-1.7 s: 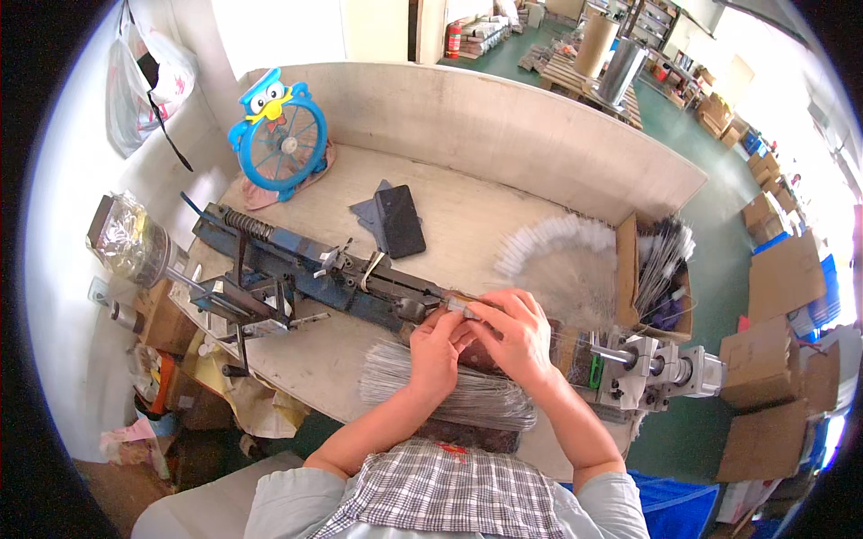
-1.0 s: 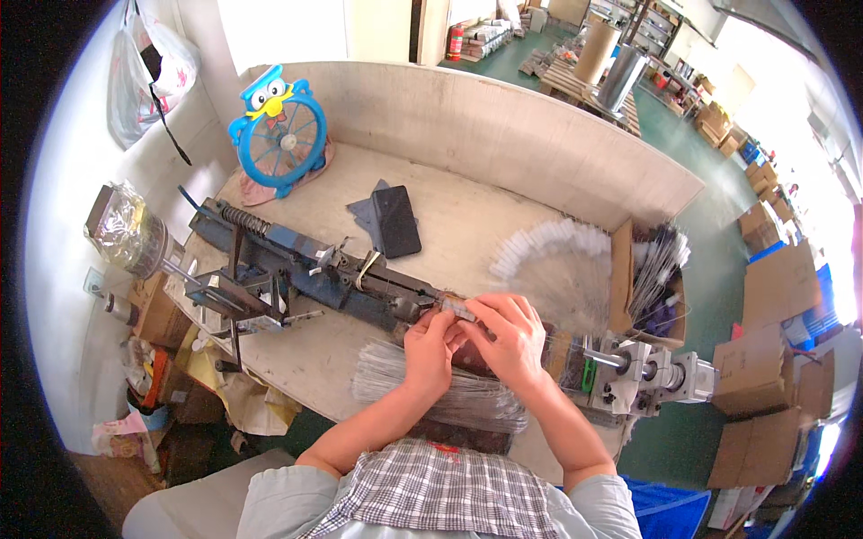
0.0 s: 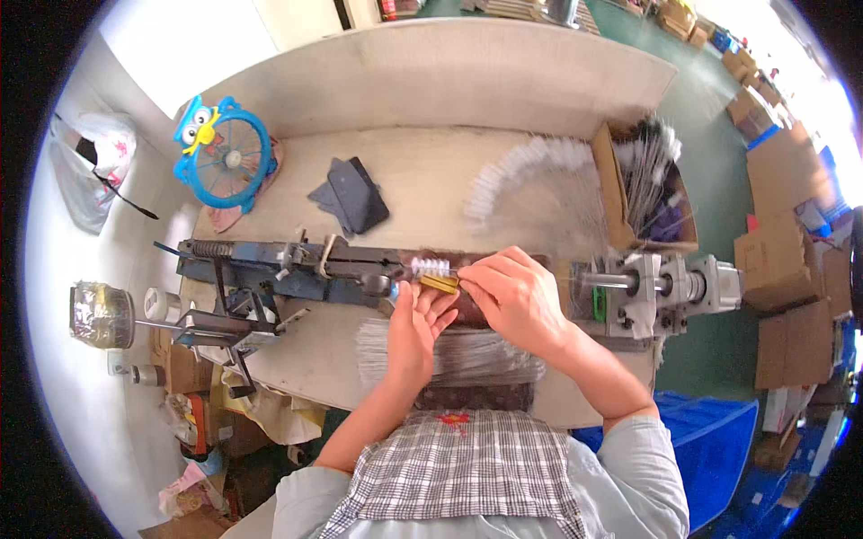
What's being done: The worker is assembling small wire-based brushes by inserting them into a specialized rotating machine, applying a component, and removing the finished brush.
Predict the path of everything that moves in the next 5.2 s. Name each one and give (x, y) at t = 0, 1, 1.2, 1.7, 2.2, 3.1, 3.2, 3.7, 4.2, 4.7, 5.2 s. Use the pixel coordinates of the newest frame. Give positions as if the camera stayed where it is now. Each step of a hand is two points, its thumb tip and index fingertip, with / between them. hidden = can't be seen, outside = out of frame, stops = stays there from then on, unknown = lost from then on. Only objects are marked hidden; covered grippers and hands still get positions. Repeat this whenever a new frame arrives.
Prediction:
wire brush with white bristles: (456, 269) (485, 279) (485, 279) (485, 279) (468, 295) hidden hidden hidden hidden hidden hidden
wire brush stem: hidden hidden (470, 327) (478, 331) (500, 300) (540, 238) (537, 260) (418, 269) (528, 270) (535, 278) (535, 278)
small brass bristle clamp: (440, 283) (439, 285) (439, 285) (439, 285) (439, 285) (439, 285) (439, 285) (439, 285) (439, 285) (439, 283) (437, 309)
white machine lever handle: (395, 290) (395, 290) (415, 323) (344, 303) (344, 303) (344, 303) (344, 303) (344, 303) (410, 316) (401, 304) (399, 306)
left hand: (393, 285)/(432, 277) (332, 347)/(340, 338) (409, 313)/(414, 304) (352, 305)/(391, 319) (532, 277)/(531, 272) (514, 334)/(525, 321) (490, 337)/(498, 325) (420, 323)/(430, 319) (423, 302)/(410, 325) (429, 309)/(417, 305) (290, 323)/(303, 327)
right hand: (472, 288)/(471, 277) (488, 332)/(492, 330) (503, 324)/(505, 322) (513, 335)/(516, 330) (551, 341)/(541, 332) (578, 271)/(574, 256) (572, 275)/(569, 265) (430, 278)/(433, 271) (421, 273)/(424, 270) (444, 301)/(442, 286) (448, 310)/(446, 299)

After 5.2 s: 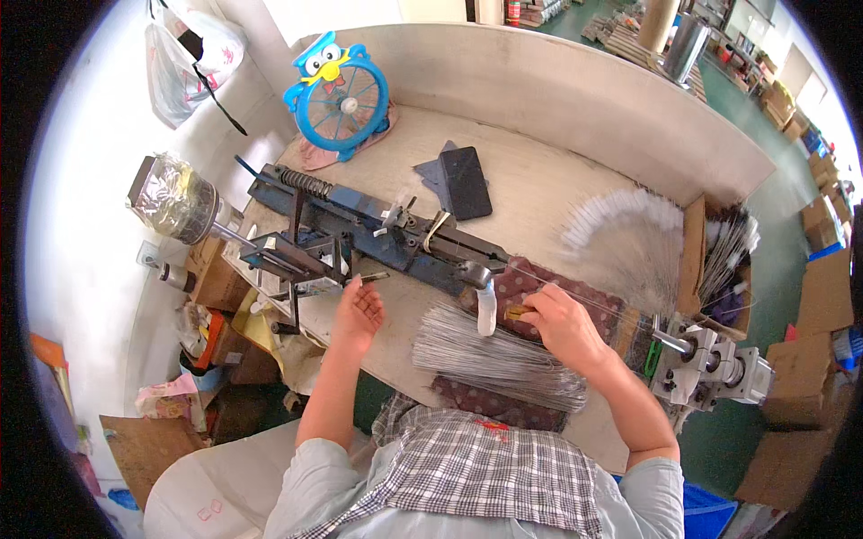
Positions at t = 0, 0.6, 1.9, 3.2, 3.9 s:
small brass bristle clamp: (518, 313) (568, 285) (538, 276) (530, 268) (529, 266)
tuft of white bristles: hidden (513, 298) (526, 270) (523, 269) (533, 277)
left hand: (358, 279)/(369, 287) (498, 307)/(502, 309) (500, 267)/(527, 276) (501, 274)/(518, 271) (516, 281)/(526, 278)
right hand: (528, 317)/(529, 306) (583, 294)/(582, 282) (536, 286)/(542, 267) (537, 295)/(535, 273) (539, 294)/(542, 270)

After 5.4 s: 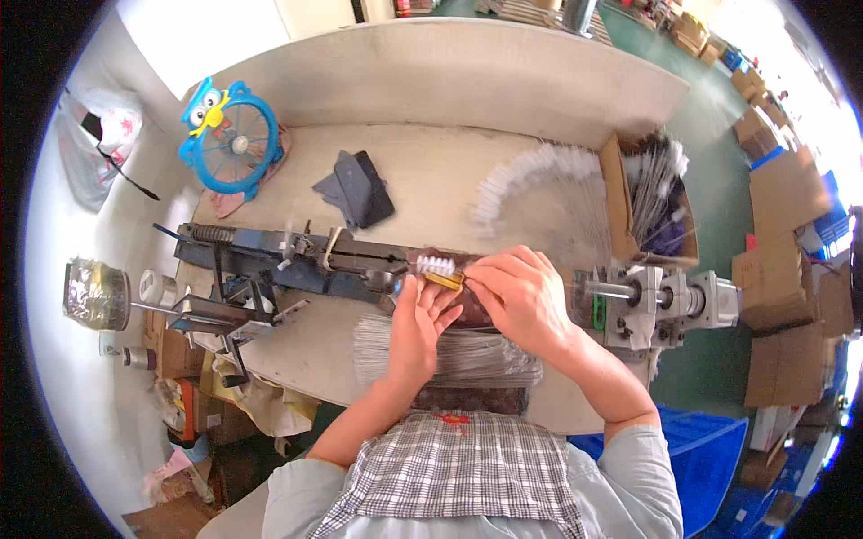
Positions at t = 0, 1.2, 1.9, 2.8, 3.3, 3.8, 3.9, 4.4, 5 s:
wire brush stem: (461, 271) (493, 274) (505, 283) hidden hidden hidden hidden hidden hidden
wire brush stem: hidden (477, 328) (532, 210) (540, 282) (517, 278) (487, 276) stops
small brass bristle clamp: (444, 279) (438, 282) (438, 282) hidden hidden hidden (433, 288) (436, 312) (492, 269)
white machine lever handle: (398, 287) (424, 311) (354, 304) (396, 305) (418, 310) (403, 301) stops
tuft of white bristles: (436, 264) (436, 264) (457, 280) hidden hidden hidden hidden hidden hidden
left hand: (404, 281)/(435, 271) (433, 298)/(436, 297) (523, 306)/(524, 310) (439, 311)/(450, 327) (426, 303)/(412, 321) (427, 308)/(421, 312) (417, 311)/(406, 312) (280, 318)/(291, 321) (453, 288)/(461, 287)
right hand: (480, 285)/(478, 273) (527, 340)/(519, 330) (608, 270)/(598, 248) (436, 275)/(437, 271) (418, 273)/(425, 268) (447, 306)/(442, 293) (445, 297)/(442, 285) (447, 315)/(448, 302) (505, 275)/(504, 263)

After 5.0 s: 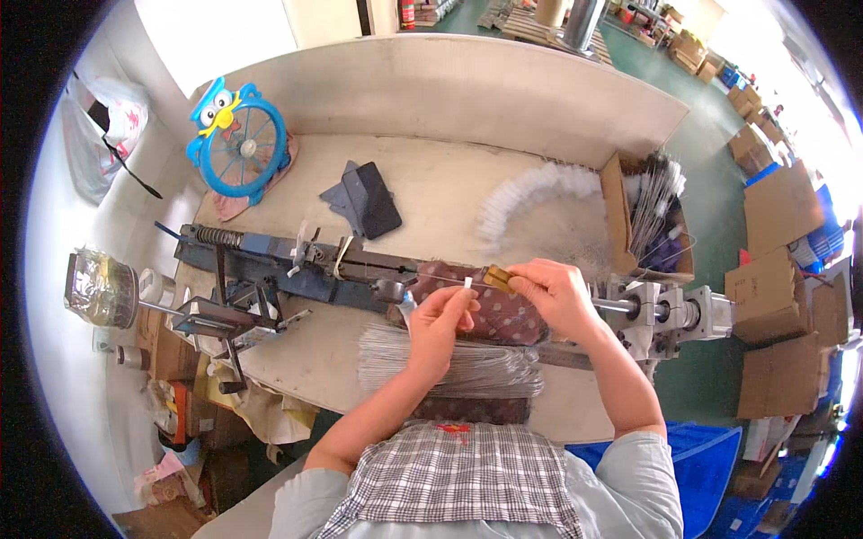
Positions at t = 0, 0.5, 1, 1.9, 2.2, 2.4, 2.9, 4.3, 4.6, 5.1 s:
wire brush stem: (483, 283) (483, 283) (483, 283) (483, 283) (483, 283) (483, 283) (483, 283) (468, 290) (480, 278) (503, 288)
small brass bristle clamp: (499, 279) (520, 289) (438, 269) (445, 269) (448, 271) (442, 268) (443, 269) (448, 276) (452, 292) (451, 290)
black crank handle: (233, 387) (233, 387) (233, 387) (233, 387) (233, 387) (233, 387) (233, 387) (233, 387) (233, 387) (213, 370)
tuft of white bristles: (468, 283) (502, 282) (439, 275) (440, 274) (441, 276) (428, 277) (435, 279) (443, 286) (459, 276) (459, 276)
left hand: (460, 297)/(468, 296) (487, 292)/(494, 290) (438, 286)/(449, 289) (428, 285)/(436, 279) (440, 284)/(447, 276) (434, 286)/(442, 277) (435, 286)/(444, 273) (394, 284)/(442, 276) (407, 292)/(440, 286) (206, 366)/(221, 368)
right hand: (513, 284)/(511, 273) (533, 293)/(529, 280) (460, 274)/(463, 268) (453, 294)/(445, 274) (469, 294)/(464, 277) (457, 295)/(451, 277) (461, 294)/(458, 277) (481, 299)/(484, 291) (490, 305)/(491, 296) (492, 353)/(496, 348)

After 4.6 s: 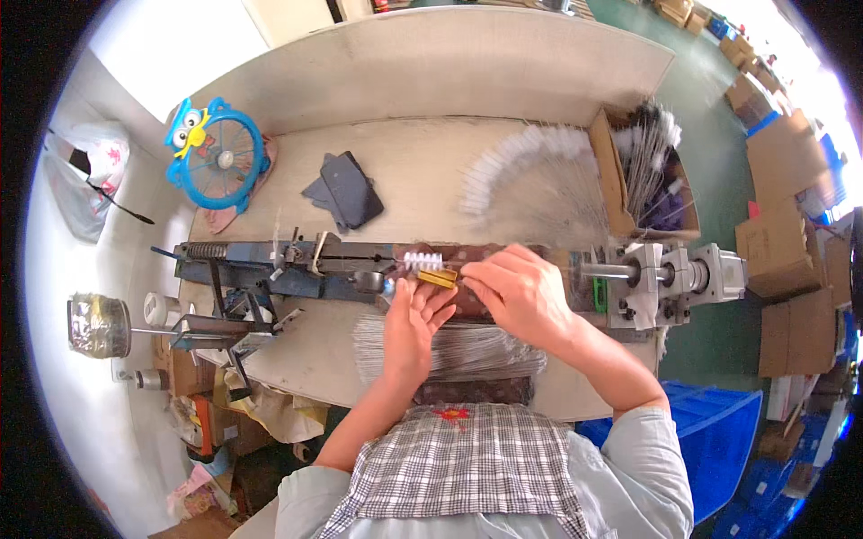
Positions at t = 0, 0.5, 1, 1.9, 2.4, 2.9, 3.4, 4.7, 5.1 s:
wire brush stem: (456, 263) (483, 270) (483, 270) (495, 277) hidden hidden hidden hidden hidden
wire brush stem: hidden hidden (482, 326) (541, 196) (526, 266) (498, 272) (532, 277) stops
small brass bristle clamp: (437, 278) (435, 276) (435, 276) (435, 276) (435, 276) (435, 276) (435, 276) (459, 256) (485, 262)
white machine lever handle: (390, 287) (390, 287) (390, 287) (390, 287) (390, 287) (367, 309) (415, 308) (400, 305) (400, 305)
black crank handle: (236, 393) (221, 380) (239, 393) stops
tuft of white bristles: (423, 260) (423, 260) (423, 260) (451, 281) hidden hidden hidden hidden hidden
left hand: (390, 282)/(426, 273) (215, 376)/(231, 376) (338, 335)/(347, 327) (527, 301)/(529, 293) (521, 247)/(528, 224) (363, 307)/(381, 310) (418, 296)/(423, 298) (393, 312)/(399, 312) (469, 278)/(476, 276)
right hand: (475, 288)/(474, 279) (487, 337)/(492, 331) (520, 324)/(520, 316) (606, 248)/(598, 232) (545, 276)/(549, 271) (408, 268)/(410, 265) (434, 273)/(432, 267) (475, 265)/(473, 251) (495, 262)/(488, 252)

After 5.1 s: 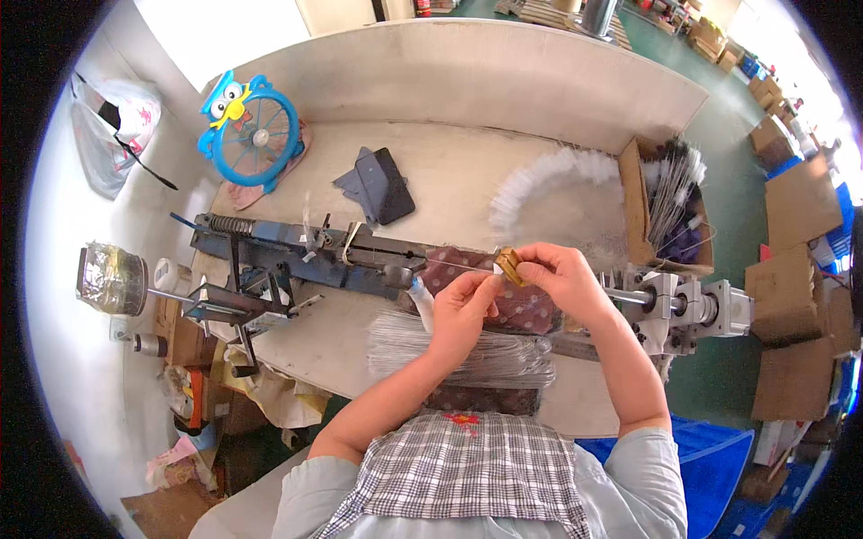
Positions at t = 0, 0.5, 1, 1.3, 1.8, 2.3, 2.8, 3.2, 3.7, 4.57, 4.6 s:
wire brush stem: (485, 271) (485, 271) (485, 271) (485, 271) (485, 271) (485, 271) (485, 271) (485, 271) (486, 280) (516, 276) (516, 276)
small brass bristle clamp: (510, 267) (481, 253) (462, 268) (446, 266) (450, 255) (454, 256) (451, 252) (451, 254) (458, 263) (459, 277) (459, 277)
black crank handle: (245, 371) (245, 371) (245, 371) (245, 371) (245, 371) (245, 371) (245, 371) (245, 371) (245, 371) (228, 353) (231, 357)
tuft of white bristles: (498, 271) (448, 258) (450, 264) (445, 264) (448, 265) (458, 264) (452, 259) (453, 262) (459, 271) (475, 268) (475, 268)
left hand: (493, 280)/(499, 280) (446, 268)/(455, 272) (441, 266)/(463, 275) (419, 263)/(446, 261) (444, 269)/(451, 263) (446, 270)/(454, 263) (448, 269)/(454, 265) (444, 269)/(454, 261) (403, 270)/(452, 259) (215, 354)/(231, 353) (223, 353)/(238, 353)
right hand: (520, 268)/(513, 258) (495, 258)/(497, 247) (467, 260)/(467, 259) (448, 275)/(452, 251) (470, 280)/(464, 262) (470, 280)/(465, 263) (473, 278)/(469, 261) (472, 280)/(470, 261) (496, 289)/(496, 279) (480, 359)/(485, 350) (484, 358)/(490, 350)

